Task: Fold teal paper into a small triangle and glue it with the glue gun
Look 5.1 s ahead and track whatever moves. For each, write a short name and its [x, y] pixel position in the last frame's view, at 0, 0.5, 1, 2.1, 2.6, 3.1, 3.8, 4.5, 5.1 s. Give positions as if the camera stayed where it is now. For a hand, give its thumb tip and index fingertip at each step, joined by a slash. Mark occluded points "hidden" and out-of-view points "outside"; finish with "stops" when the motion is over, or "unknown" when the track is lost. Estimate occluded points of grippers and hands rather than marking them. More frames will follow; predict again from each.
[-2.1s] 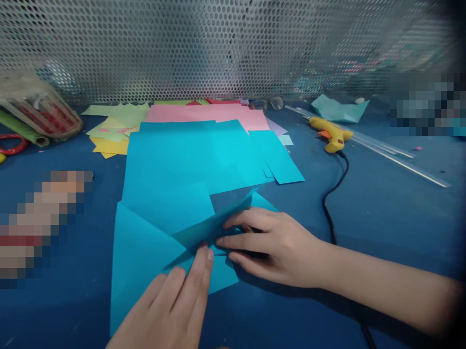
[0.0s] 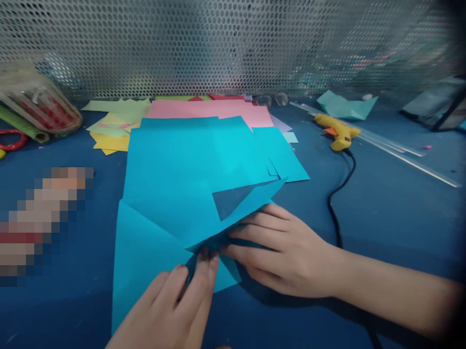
folded teal paper: [233, 223] [233, 226] [244, 226] [252, 267] [242, 266] [237, 272] [238, 276] stops
left hand: [223, 327]/[219, 263] [223, 326]/[219, 263] [216, 330]/[223, 261] [217, 342]/[235, 290] [207, 295]/[229, 258] [207, 296]/[223, 255] [213, 310]/[222, 243] [211, 301]/[232, 230] [211, 292]/[228, 230]
right hand: [240, 253]/[225, 253] [238, 261]/[234, 261] [279, 260]/[287, 267] [253, 215]/[259, 220] [255, 213]/[245, 197] [258, 226]/[228, 220] [256, 235]/[231, 231] [255, 237]/[226, 237] [256, 237]/[225, 235]

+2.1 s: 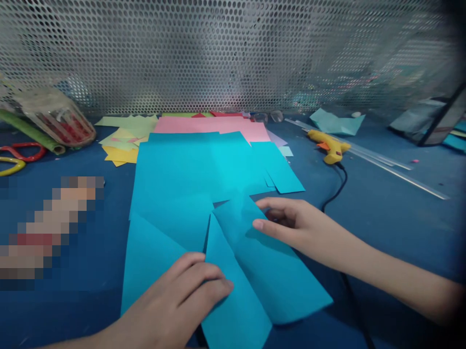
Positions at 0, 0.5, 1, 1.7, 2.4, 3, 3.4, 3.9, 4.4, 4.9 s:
folded teal paper: [251, 271] [242, 271] [237, 276] [238, 280] stops
left hand: [219, 346]/[236, 293] [209, 299]/[230, 263] [209, 300]/[224, 261] [215, 314]/[224, 250] [213, 305]/[233, 236] [214, 296]/[229, 236] [213, 284]/[224, 239] [216, 290]/[222, 242] stops
right hand: [251, 222]/[257, 228] [253, 221]/[244, 207] [256, 234]/[229, 228] [254, 241]/[231, 238] [254, 244]/[227, 244] stops

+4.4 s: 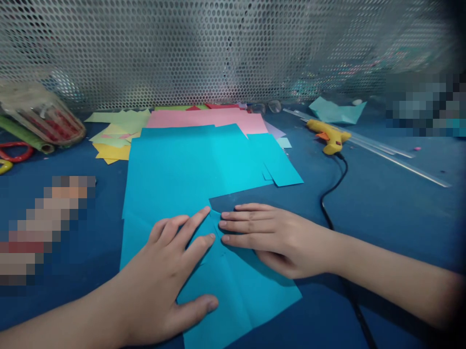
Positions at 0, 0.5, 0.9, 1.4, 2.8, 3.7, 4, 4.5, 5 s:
creased teal square sheet: [166, 249] [166, 249] [166, 249] [166, 249] [166, 249] [166, 249] [166, 249] [166, 247] [149, 185]
left hand: [210, 287]/[217, 239] [210, 288]/[218, 239] [209, 289]/[217, 240] [213, 288]/[221, 238] [208, 294]/[220, 242] [208, 294]/[219, 242] [198, 261]/[190, 209] [165, 245]/[166, 186] [115, 169]/[116, 121]
right hand: [253, 244]/[221, 243] [252, 243]/[222, 242] [251, 242]/[224, 244] [251, 243]/[224, 243] [249, 257]/[227, 252] [244, 255]/[233, 226] [239, 246]/[229, 227] [250, 224]/[243, 232] [249, 230]/[233, 232]

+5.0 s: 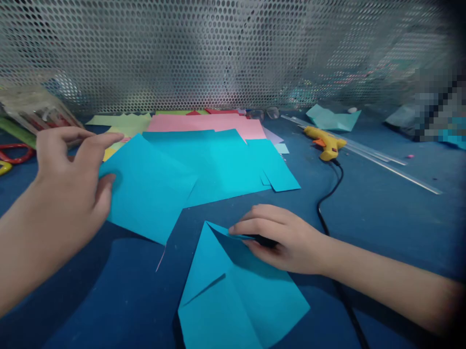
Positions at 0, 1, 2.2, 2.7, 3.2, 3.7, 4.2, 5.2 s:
folded teal paper: [237, 289] [237, 297] [238, 297] [236, 296] [236, 297] [234, 296] stops
creased teal square sheet: [149, 189] [160, 204] [148, 197] stops
thin pale paper sliver: [160, 259] hidden [191, 247] hidden hidden hidden hidden hidden
left hand: [117, 173]/[119, 127] [165, 228]/[179, 211] [182, 240]/[181, 252] unknown
right hand: [247, 235]/[232, 237] [246, 237]/[228, 235] [246, 238]/[229, 237] [246, 236]/[227, 232] [242, 243]/[216, 219] [239, 233]/[222, 224] [248, 248]/[224, 242] [246, 251]/[222, 245]

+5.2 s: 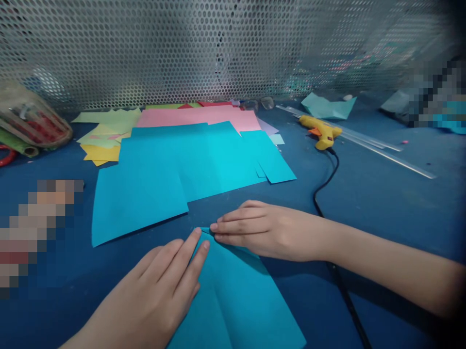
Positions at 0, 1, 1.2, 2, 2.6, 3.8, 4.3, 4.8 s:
left hand: [195, 282]/[210, 251] [197, 277]/[209, 249] [197, 273]/[208, 248] [196, 279]/[207, 252] [196, 276]/[214, 245] [204, 280]/[215, 235] [199, 276]/[215, 238] [206, 282]/[210, 244]
right hand: [240, 247]/[216, 242] [239, 244]/[216, 239] [241, 244]/[216, 242] [238, 246]/[216, 241] [241, 246]/[227, 244] [245, 263]/[234, 247] [249, 237]/[243, 251] [236, 228]/[231, 217]

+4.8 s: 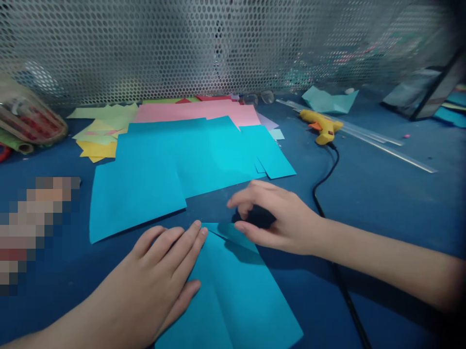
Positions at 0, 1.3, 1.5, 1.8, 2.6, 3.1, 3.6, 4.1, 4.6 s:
folded teal paper: [222, 289] [232, 258] [226, 240] [219, 241] [207, 228] [198, 223] stops
left hand: [204, 277]/[208, 239] [203, 292]/[194, 240] [188, 278]/[191, 256] [194, 276]/[196, 263] [186, 295]/[205, 283] [190, 310]/[220, 291] [206, 292]/[218, 273] [195, 300]/[212, 283] [199, 305]/[207, 291]
right hand: [234, 223]/[229, 212] [229, 324]/[232, 270] [219, 331]/[218, 257] [244, 287]/[246, 291] [245, 263]/[234, 260] [230, 251]/[241, 255] [223, 237]/[241, 244] stops

